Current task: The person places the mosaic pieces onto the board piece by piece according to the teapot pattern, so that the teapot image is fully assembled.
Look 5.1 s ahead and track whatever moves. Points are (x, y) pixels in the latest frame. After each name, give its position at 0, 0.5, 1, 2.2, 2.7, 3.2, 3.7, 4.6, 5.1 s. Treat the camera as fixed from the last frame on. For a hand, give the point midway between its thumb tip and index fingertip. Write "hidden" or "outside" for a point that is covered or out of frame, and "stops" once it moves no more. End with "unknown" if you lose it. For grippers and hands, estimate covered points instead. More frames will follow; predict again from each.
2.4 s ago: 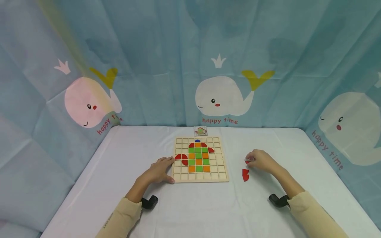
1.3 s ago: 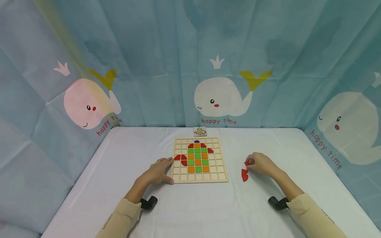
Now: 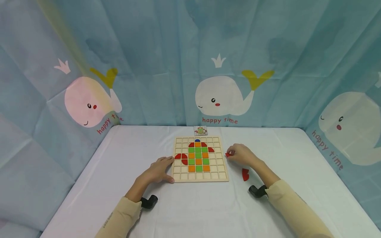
red quarter-circle mosaic piece: (228, 155) (221, 153) (218, 154) stops
right hand: (224, 157) (216, 156) (214, 157) (221, 157) (237, 168) (244, 169) (244, 172) (244, 172) (242, 170)

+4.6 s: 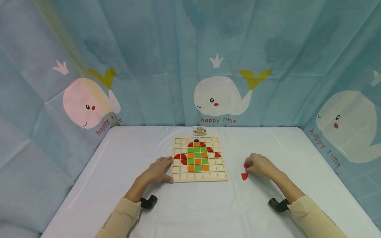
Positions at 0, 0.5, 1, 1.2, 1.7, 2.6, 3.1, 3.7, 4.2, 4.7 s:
red quarter-circle mosaic piece: (247, 166) (245, 165) (238, 162) (234, 160) (227, 158) (219, 159) stops
right hand: (243, 171) (241, 169) (234, 165) (231, 163) (223, 162) (214, 162) (214, 163) (215, 162) (224, 164) (235, 173)

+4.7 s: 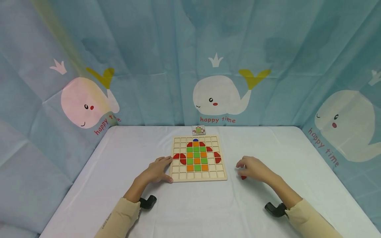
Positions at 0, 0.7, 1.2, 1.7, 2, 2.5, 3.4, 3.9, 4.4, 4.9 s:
red quarter-circle mosaic piece: (243, 177) (244, 176) (244, 176) (243, 175) (243, 175) (244, 175) (227, 165) (220, 164) (215, 164) (212, 165)
right hand: (234, 173) (239, 180) (239, 180) (239, 180) (239, 180) (239, 179) (222, 169) (216, 167) (210, 168) (206, 169)

